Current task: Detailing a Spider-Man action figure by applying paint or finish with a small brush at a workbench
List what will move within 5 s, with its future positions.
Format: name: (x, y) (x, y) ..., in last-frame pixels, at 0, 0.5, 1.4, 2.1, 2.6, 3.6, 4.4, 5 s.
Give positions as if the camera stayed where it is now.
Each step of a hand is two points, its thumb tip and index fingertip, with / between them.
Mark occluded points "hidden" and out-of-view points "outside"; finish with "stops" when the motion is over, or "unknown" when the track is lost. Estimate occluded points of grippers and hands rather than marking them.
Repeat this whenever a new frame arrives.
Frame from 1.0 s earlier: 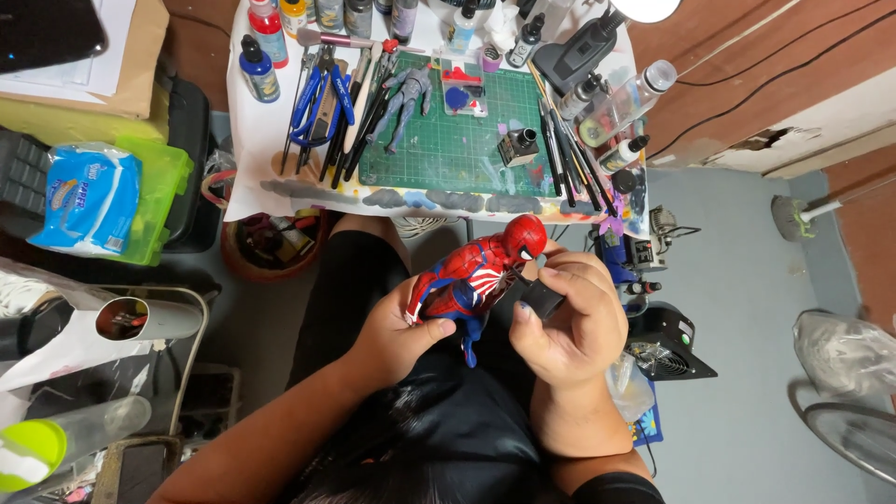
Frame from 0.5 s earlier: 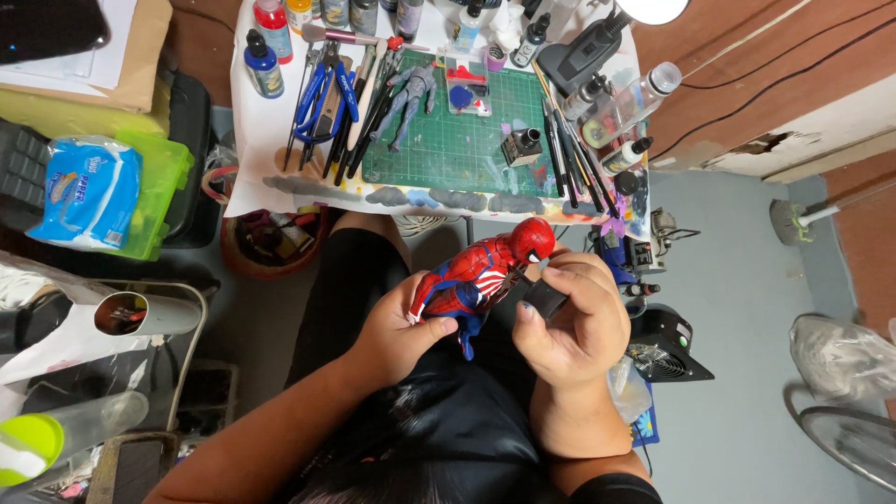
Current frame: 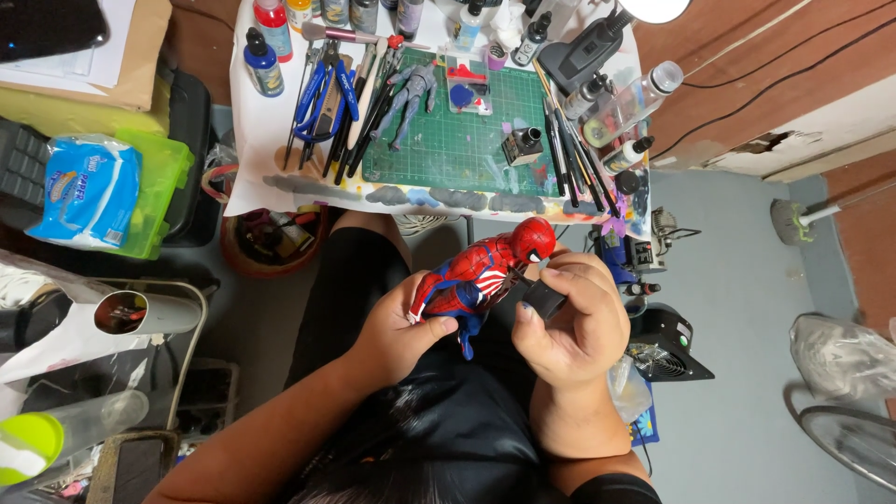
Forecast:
right hand: (516, 301)/(542, 273) (520, 305)/(544, 277) (519, 294)/(549, 268) (518, 292)/(547, 266) (518, 295)/(545, 268) (533, 297)/(557, 271) (522, 292)/(550, 267) (533, 292)/(559, 268)

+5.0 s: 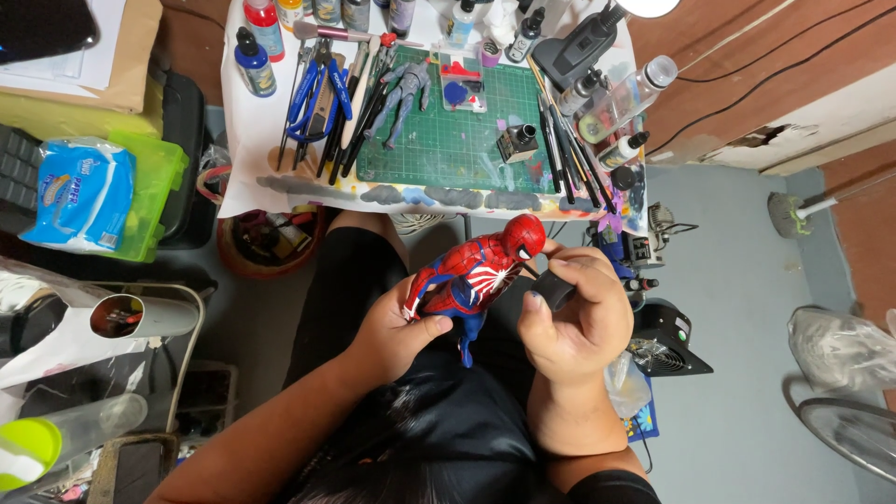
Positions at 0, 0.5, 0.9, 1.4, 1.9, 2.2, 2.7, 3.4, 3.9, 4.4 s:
red and blue Spider-Man action figure: (463, 283) (468, 283) (467, 284) (467, 283) (466, 284) (466, 285) (466, 285) (467, 286) (469, 272) (471, 251)
black square bottle cap with brush applicator: (549, 287) (551, 284) (543, 285) (540, 284) (537, 283) (537, 285) (537, 285) (539, 290) (558, 263) (557, 212)
left hand: (454, 320)/(451, 280) (454, 319)/(449, 280) (451, 319)/(452, 280) (453, 318)/(453, 276) (453, 318)/(453, 277) (452, 317)/(452, 277) (452, 318)/(453, 276) (453, 319)/(454, 277) (456, 303)/(456, 264) (456, 284)/(462, 251)
right hand: (527, 292)/(553, 267) (529, 285)/(555, 262) (521, 287)/(548, 263) (517, 285)/(542, 261) (515, 285)/(541, 262) (514, 288)/(540, 262) (514, 287)/(542, 263) (516, 294)/(543, 268) (543, 266)/(556, 242) (548, 213)/(555, 199)

